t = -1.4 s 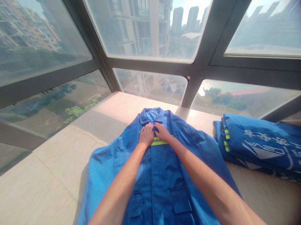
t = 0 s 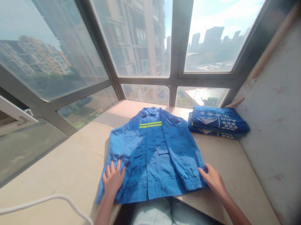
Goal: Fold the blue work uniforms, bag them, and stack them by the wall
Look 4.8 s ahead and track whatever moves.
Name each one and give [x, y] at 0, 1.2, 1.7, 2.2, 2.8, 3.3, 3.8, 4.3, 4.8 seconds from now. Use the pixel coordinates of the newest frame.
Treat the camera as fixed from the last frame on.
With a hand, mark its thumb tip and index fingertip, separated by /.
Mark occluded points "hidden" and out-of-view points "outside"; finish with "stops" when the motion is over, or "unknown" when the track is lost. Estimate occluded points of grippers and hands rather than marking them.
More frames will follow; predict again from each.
blue work jacket with reflective stripes: [151, 155] [149, 150] [146, 150] [143, 153] [143, 154] [145, 158] [147, 157] [149, 154] [151, 154]
left hand: [123, 169]/[119, 162] [199, 173]/[191, 154] [185, 166]/[186, 154] [171, 168]/[168, 161] [161, 171]/[158, 162] [157, 174]/[161, 167] [114, 170]/[110, 167] [115, 176]/[110, 183] [125, 176]/[119, 174]
right hand: [199, 167]/[201, 171] [191, 151]/[190, 150] unknown

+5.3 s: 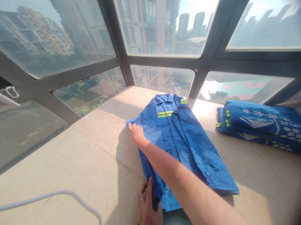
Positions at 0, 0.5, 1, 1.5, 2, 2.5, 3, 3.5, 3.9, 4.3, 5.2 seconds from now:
blue work jacket with reflective stripes: [174, 145] [177, 144] [177, 145] [182, 145] [181, 146] [184, 144] [185, 146] [184, 147] [183, 151] [184, 158] [194, 137]
left hand: [151, 199]/[150, 180] [189, 189]/[196, 175] [186, 196]/[190, 189] [189, 208]/[193, 187] [193, 202]/[191, 182] [194, 183]/[190, 167] [190, 184]/[189, 170] [200, 154]/[201, 142] [192, 147]/[188, 137] [178, 139]/[179, 131] unknown
right hand: [133, 130]/[129, 124] [170, 123]/[173, 113] [160, 122]/[161, 115] [174, 118]/[170, 113] [179, 139]/[178, 130] [222, 191]/[208, 173] [206, 194]/[196, 178] [204, 198]/[195, 180] [200, 211]/[196, 185] [194, 219]/[183, 208] [196, 142]/[189, 143]

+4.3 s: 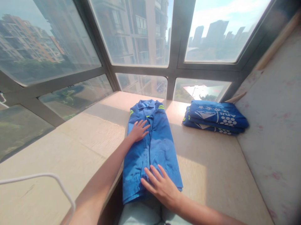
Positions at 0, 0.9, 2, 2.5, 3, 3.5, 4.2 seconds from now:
blue work jacket with reflective stripes: [150, 147] [148, 126] [151, 130] [150, 130] [152, 139] [155, 156] [155, 153]
right hand: [151, 190]/[142, 182] [147, 129]/[146, 131] [168, 123]/[170, 118] [156, 127]/[155, 120] [159, 138]/[157, 129] [179, 153]/[170, 150] [179, 147]/[171, 143]

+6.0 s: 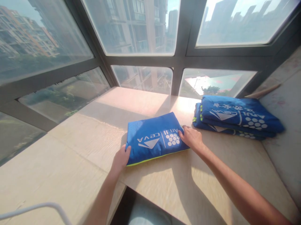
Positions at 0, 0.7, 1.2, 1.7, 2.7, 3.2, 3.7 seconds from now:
blue work jacket with reflective stripes: [155, 139] [153, 140] [165, 156] [168, 168] [191, 165] [236, 102] [235, 100]
left hand: [130, 146]/[130, 144] [137, 146]/[137, 138] [138, 155]/[134, 152] [138, 165]/[137, 163] [157, 166]/[148, 155] [201, 101]/[194, 93] [196, 120]/[196, 118]
right hand: [179, 130]/[181, 129] [167, 133]/[168, 126] [192, 153]/[195, 143] [209, 173]/[206, 166] [248, 182]/[242, 170] outside [251, 148]/[258, 141]

